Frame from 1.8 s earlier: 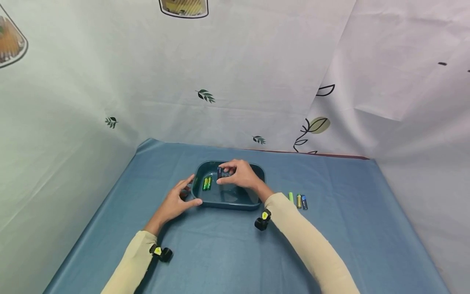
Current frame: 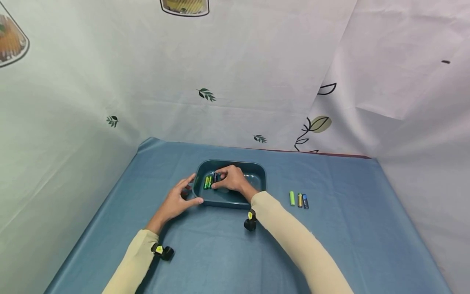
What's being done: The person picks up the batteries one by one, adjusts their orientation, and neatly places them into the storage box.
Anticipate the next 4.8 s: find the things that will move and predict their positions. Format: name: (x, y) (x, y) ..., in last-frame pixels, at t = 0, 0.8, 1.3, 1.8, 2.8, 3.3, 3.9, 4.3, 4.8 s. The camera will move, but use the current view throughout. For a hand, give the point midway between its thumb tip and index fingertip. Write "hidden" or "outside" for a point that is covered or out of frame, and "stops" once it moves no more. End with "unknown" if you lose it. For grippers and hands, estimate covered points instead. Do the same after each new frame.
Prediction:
right hand: (209, 180) (208, 184) (208, 184) (208, 183) (241, 165) (284, 173) (309, 189) (311, 198) (306, 201)

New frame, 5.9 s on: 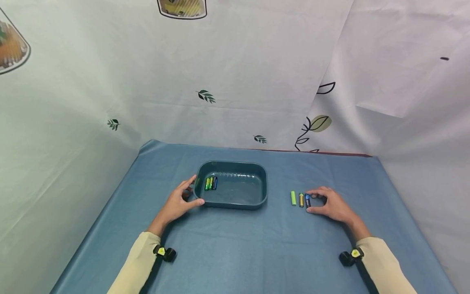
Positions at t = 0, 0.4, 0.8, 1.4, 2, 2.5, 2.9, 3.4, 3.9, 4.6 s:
blue and black battery: (308, 201) (310, 199) (310, 194) (299, 183) (277, 174) (257, 169) (244, 168) (232, 171) (223, 172) (220, 177)
right hand: (304, 204) (307, 203) (308, 198) (296, 186) (274, 177) (252, 172) (240, 170) (227, 173) (218, 175) (214, 179)

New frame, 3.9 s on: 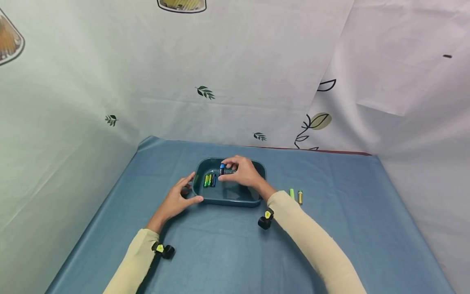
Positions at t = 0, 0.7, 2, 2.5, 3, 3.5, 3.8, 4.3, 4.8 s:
blue and black battery: (222, 170) (219, 175) (217, 178) stops
right hand: (217, 172) (213, 177) (211, 181) (210, 183) (211, 182) (210, 179) (214, 173) (248, 166) (284, 175)

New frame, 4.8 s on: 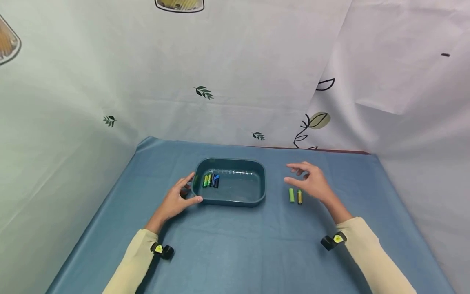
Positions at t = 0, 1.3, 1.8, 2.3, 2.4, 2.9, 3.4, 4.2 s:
gold battery: (300, 197) (300, 197) (300, 197) (301, 196) (301, 195) (300, 187) (290, 177) (262, 167)
right hand: (283, 174) (298, 199) (297, 199) (299, 199) (299, 198) (298, 189) (288, 180) (259, 170)

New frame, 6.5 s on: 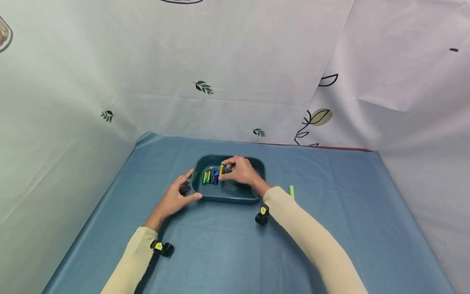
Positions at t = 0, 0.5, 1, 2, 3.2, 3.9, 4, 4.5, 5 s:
right hand: (216, 172) (215, 175) (214, 176) (214, 179) (244, 164) (282, 178) (284, 180) (290, 189) (290, 191)

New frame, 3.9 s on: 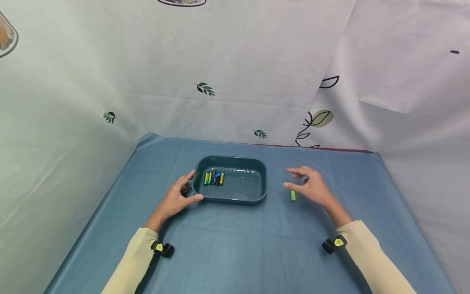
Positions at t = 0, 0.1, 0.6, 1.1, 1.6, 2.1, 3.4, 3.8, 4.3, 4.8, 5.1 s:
light green battery: (293, 194) (293, 194) (293, 194) (293, 194) (293, 194) (294, 194) (288, 178) (277, 169) (260, 163) (245, 163) (240, 164)
right hand: (283, 179) (285, 182) (291, 190) (291, 192) (289, 196) (290, 197) (285, 181) (274, 172) (256, 165) (241, 165) (235, 166)

